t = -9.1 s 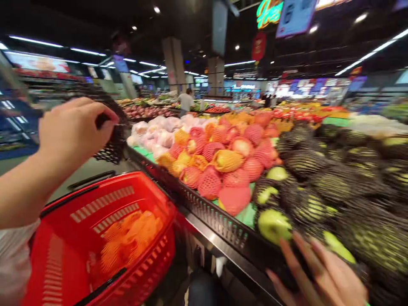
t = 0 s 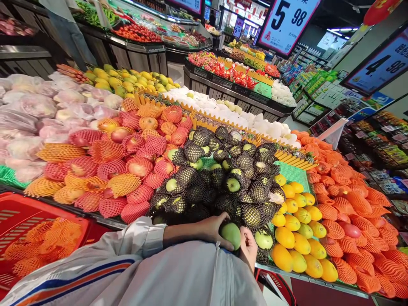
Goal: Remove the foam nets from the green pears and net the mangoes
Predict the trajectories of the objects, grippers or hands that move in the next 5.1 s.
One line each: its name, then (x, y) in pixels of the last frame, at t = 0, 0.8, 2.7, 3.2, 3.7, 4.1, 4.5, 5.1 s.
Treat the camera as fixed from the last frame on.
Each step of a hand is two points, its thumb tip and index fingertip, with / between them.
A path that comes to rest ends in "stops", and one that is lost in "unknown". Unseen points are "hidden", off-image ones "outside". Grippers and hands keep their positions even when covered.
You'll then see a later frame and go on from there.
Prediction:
green pear: (231, 235) (247, 193) hidden hidden hidden hidden hidden hidden
green pear: hidden hidden (223, 168) (223, 195) (223, 206) (223, 237) (225, 230) (226, 228)
black foam net: hidden hidden hidden hidden (229, 231) (223, 243) (222, 233) (228, 228)
left hand: (231, 253)/(230, 224) (219, 173)/(210, 165) (224, 186)/(221, 156) (225, 219)/(224, 186) (223, 198)/(224, 215) (221, 241)/(229, 241) (228, 214)/(226, 234) (225, 222)/(227, 208)
right hand: (241, 231)/(236, 230) (242, 199)/(249, 184) unknown

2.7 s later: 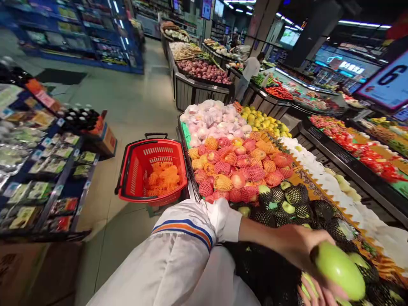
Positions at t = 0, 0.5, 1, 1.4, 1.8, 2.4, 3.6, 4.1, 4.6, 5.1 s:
green pear: (338, 270) (323, 303) outside outside outside outside outside hidden hidden hidden
left hand: (334, 297)/(336, 249) outside/(324, 290) (307, 299)/outside outside outside outside outside (310, 245)/(301, 219) unknown

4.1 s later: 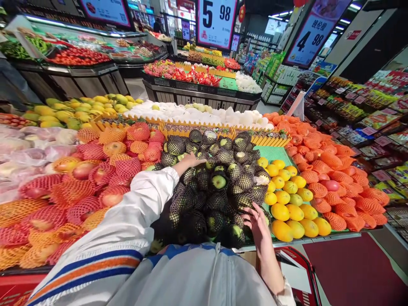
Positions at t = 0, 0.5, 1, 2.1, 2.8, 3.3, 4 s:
right hand: (257, 215)/(253, 203) (265, 184)/(272, 181) (235, 150)/(242, 136) (224, 222)/(218, 197) (223, 225)/(228, 209) (214, 238)/(221, 220) (201, 240)/(203, 223)

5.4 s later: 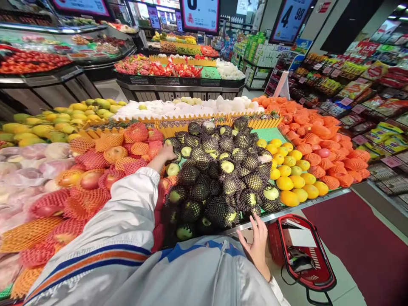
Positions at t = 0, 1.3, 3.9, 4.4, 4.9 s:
left hand: (181, 156)/(177, 148) (180, 144)/(175, 142) unknown
right hand: (240, 230)/(251, 216) (258, 229)/(271, 219) unknown

